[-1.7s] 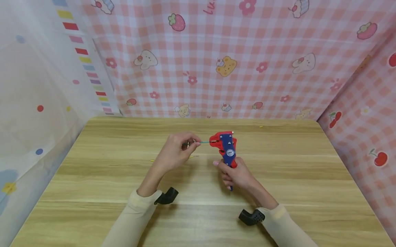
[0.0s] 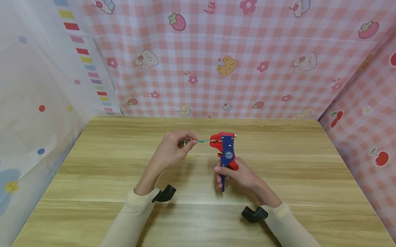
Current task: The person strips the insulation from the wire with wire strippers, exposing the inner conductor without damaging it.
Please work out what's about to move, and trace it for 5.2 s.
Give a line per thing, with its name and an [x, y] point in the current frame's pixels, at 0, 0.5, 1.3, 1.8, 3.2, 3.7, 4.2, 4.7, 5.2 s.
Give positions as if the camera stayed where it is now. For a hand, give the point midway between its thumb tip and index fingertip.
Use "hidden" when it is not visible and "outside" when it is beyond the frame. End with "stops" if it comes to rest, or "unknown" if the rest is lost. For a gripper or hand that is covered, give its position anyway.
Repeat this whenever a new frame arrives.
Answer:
red and blue wire stripper: [228, 150] [229, 150] [235, 147] [239, 144] [251, 139] stops
short green wire: [199, 141] [197, 141] [191, 141] [186, 143] [184, 151] stops
left hand: [196, 141] [195, 141] [190, 141] [185, 142] [183, 148] [187, 139] stops
right hand: [214, 167] [215, 166] [219, 163] [223, 161] [233, 153] stops

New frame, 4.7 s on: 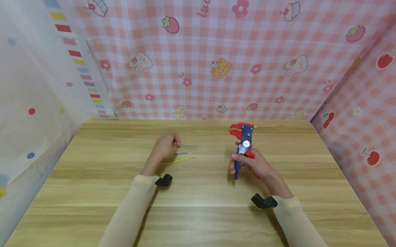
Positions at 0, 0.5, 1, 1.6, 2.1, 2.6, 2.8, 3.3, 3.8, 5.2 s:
red and blue wire stripper: [246, 140] [246, 140] [242, 142] [240, 143] [237, 144] [235, 146] [233, 146] [232, 147] [230, 149] [227, 149]
short green wire: [185, 145] [187, 145] [191, 141] [195, 142] stops
left hand: [178, 144] [181, 142] [185, 141] [191, 143] [192, 141] [194, 141] [195, 141] stops
right hand: [230, 155] [230, 155] [227, 158] [225, 159] [223, 161] [221, 163] [220, 163] [218, 164] [216, 165] [213, 166]

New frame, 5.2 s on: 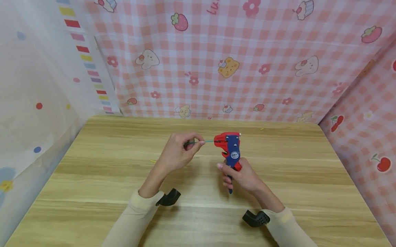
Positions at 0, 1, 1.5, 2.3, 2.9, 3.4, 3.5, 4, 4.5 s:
red and blue wire stripper: [233, 150] [237, 147] [238, 145] [240, 146] [244, 144] [246, 143] [247, 142] [254, 145] [258, 154]
short green wire: [205, 141] [204, 140] [202, 139] [200, 139] [192, 137] [184, 137] [183, 137] [180, 137] [182, 142]
left hand: [203, 143] [201, 141] [200, 140] [197, 139] [189, 138] [182, 137] [180, 137] [178, 139] [179, 143]
right hand: [219, 166] [224, 163] [224, 161] [223, 161] [227, 159] [228, 157] [230, 156] [239, 159] [247, 167]

